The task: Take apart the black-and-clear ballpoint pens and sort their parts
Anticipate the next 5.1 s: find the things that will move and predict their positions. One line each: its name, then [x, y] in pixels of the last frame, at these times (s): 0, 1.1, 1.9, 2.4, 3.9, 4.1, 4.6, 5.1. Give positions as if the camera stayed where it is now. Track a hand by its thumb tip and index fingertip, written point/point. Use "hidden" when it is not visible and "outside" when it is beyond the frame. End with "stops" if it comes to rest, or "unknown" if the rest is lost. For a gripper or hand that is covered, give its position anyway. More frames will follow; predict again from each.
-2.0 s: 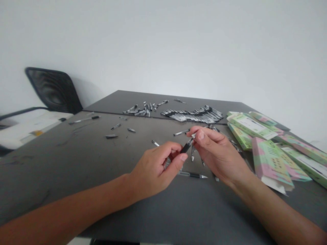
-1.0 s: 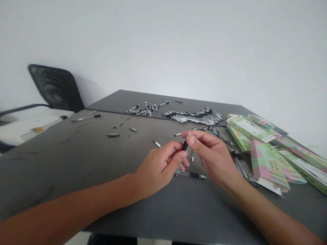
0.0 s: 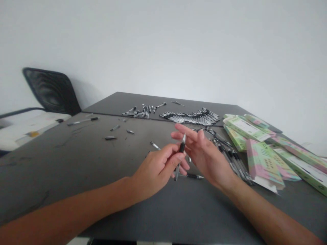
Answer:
black-and-clear ballpoint pen: [180, 156] [179, 153] [180, 151] [180, 150] [179, 148] [180, 149] [177, 147] [176, 147]
clear pen cap with black clip: hidden hidden hidden hidden [188, 122] [187, 125] [183, 131] [181, 130]
left hand: [184, 152]/[186, 160] [181, 153]/[183, 162] [183, 151]/[184, 161] [182, 153]/[182, 161] [181, 151]/[180, 158] [180, 153]/[181, 158] [180, 150]/[180, 155] [179, 148]/[179, 155]
right hand: [193, 133]/[175, 132] [183, 140]/[176, 138] [213, 121]/[210, 120] [209, 127]/[205, 127] [191, 118]/[184, 118] [191, 121]/[181, 120] [184, 129]/[178, 126] [183, 135]/[180, 116]

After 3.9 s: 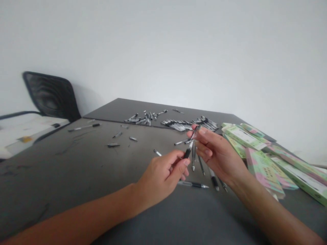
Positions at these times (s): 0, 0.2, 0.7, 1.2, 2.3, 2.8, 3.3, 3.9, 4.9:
black-and-clear ballpoint pen: [185, 158] [186, 158] [184, 157] [183, 156] [180, 156] [181, 156] [180, 155] [220, 111] [238, 143]
clear pen cap with black clip: [195, 133] [194, 136] [190, 141] [188, 140] [184, 141] [184, 139] [184, 135] [227, 97] [246, 124]
left hand: [188, 161]/[187, 167] [187, 162]/[187, 167] [186, 159]/[186, 164] [186, 158]/[185, 165] [181, 155]/[182, 161] [182, 154]/[184, 162] [181, 151]/[184, 164] [182, 159]/[186, 156] [185, 166]/[187, 160]
right hand: [199, 130]/[191, 128] [198, 132]/[188, 130] [191, 139]/[184, 136] [190, 145]/[187, 127] [183, 150]/[181, 131] [183, 150]/[183, 125] [182, 150]/[173, 144] [222, 105]/[217, 110] [244, 144]/[239, 110]

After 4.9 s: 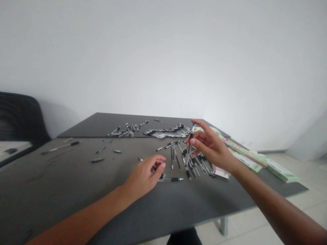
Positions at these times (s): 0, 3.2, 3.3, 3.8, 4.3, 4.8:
left hand: [163, 164]/[165, 160] [165, 172]/[168, 166] [161, 165]/[165, 163] [134, 137]/[137, 141] [146, 151]/[145, 152] [149, 156]/[148, 158]
right hand: [192, 141]/[190, 120] [187, 113]/[187, 105] [187, 116]/[188, 105] [172, 135]/[172, 130] [177, 153]/[179, 153] [180, 146]/[177, 145]

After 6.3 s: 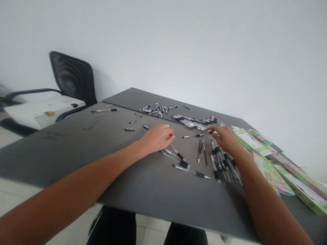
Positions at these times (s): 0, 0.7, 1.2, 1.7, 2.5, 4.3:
left hand: [173, 136]/[171, 138] [177, 139]/[174, 140] [185, 150]/[181, 151] [186, 153]/[183, 154] [185, 153]/[181, 155] unknown
right hand: [213, 133]/[207, 129] [187, 123]/[183, 118] [178, 122]/[175, 118] [180, 121]/[177, 120] [181, 118]/[179, 115] [228, 112]/[226, 109]

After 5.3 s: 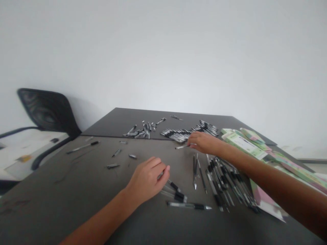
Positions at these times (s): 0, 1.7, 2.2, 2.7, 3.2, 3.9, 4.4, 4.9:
capped black-and-clear pen: [184, 146] [209, 121] [208, 123] hidden hidden hidden hidden hidden
right hand: [191, 146]/[189, 145] [208, 122]/[209, 120] [206, 123]/[206, 121] [213, 107]/[215, 98] [227, 141]/[218, 149] [230, 162]/[232, 160] [228, 155]/[225, 153] [225, 152]/[225, 155]

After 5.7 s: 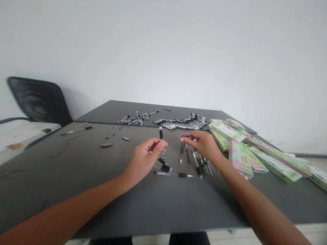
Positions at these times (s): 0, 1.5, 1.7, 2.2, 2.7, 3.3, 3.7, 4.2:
clear pen barrel with black grip: [162, 144] [166, 152] [167, 154] [169, 159] [170, 163] [171, 163] [171, 164] [171, 161]
thin black ink refill: hidden [206, 131] [202, 126] [207, 126] [217, 143] [212, 144] [211, 145] [190, 151]
left hand: [165, 142]/[167, 145] [170, 151]/[169, 155] [171, 153]/[169, 157] [172, 158]/[172, 162] [176, 165]/[175, 165] [176, 166]/[175, 165] [175, 166]/[175, 165] [176, 164]/[173, 163]
right hand: [183, 141]/[182, 138] [204, 131]/[203, 132] [201, 126]/[198, 123] [202, 127]/[197, 125] [224, 133]/[211, 147] [220, 134]/[207, 148] [217, 134]/[205, 147] [189, 152]/[187, 163]

